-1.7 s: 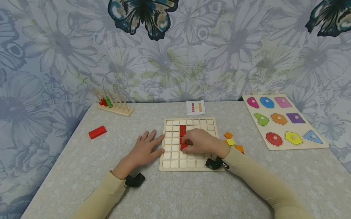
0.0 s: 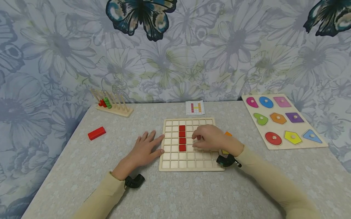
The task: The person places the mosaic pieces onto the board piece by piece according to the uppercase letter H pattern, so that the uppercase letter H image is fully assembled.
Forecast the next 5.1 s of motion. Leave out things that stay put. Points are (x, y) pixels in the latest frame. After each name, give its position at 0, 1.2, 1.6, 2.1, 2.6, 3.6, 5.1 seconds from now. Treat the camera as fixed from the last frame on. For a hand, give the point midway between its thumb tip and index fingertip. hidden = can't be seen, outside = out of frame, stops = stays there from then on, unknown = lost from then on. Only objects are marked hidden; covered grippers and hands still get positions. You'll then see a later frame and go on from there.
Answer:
red square mosaic tile: hidden (240, 154) (240, 155) (241, 156) (241, 156) (242, 156) (209, 146)
right hand: (189, 143) (233, 156) (234, 158) (235, 158) (235, 158) (235, 158) (202, 148)

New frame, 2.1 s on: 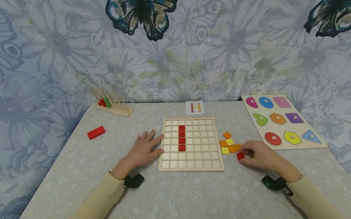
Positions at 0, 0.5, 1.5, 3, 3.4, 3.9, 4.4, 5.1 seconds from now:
red square mosaic tile: (240, 156) (241, 156) (241, 156) (208, 146) (197, 149) (187, 153) (183, 155) (182, 155)
right hand: (235, 158) (234, 158) (235, 158) (202, 148) (191, 152) (181, 154) (178, 157) (177, 157)

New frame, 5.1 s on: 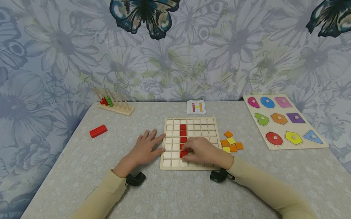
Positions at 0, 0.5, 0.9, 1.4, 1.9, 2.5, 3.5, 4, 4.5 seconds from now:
right hand: (178, 156) (178, 156) (178, 156) (178, 156) (180, 155) (198, 146) (227, 138) stops

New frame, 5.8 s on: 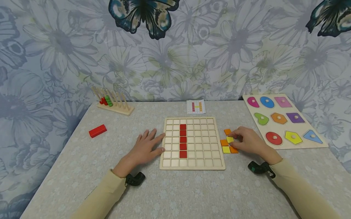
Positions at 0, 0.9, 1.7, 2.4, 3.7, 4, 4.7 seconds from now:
yellow square mosaic tile: (230, 139) (230, 140) (228, 137) (210, 134) (191, 139) stops
right hand: (225, 141) (225, 141) (222, 138) (205, 135) (185, 140) stops

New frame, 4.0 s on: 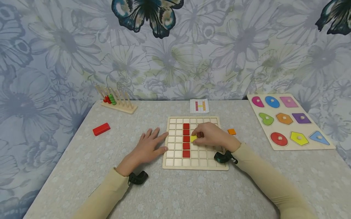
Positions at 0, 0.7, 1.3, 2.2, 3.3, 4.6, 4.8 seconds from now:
yellow square mosaic tile: (230, 150) (230, 150) (230, 150) (230, 150) (229, 151) (226, 139) (220, 136)
right hand: (188, 140) (188, 140) (189, 140) (214, 137) (224, 153) (220, 141) (214, 138)

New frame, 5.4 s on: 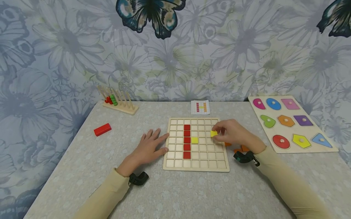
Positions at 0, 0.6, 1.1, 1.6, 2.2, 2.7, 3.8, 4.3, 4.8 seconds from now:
yellow square mosaic tile: (214, 134) (209, 134) (204, 136) (203, 138) stops
right hand: (209, 135) (203, 136) (198, 139) (197, 140) (197, 141) (197, 141) (225, 131) (227, 133) (227, 134)

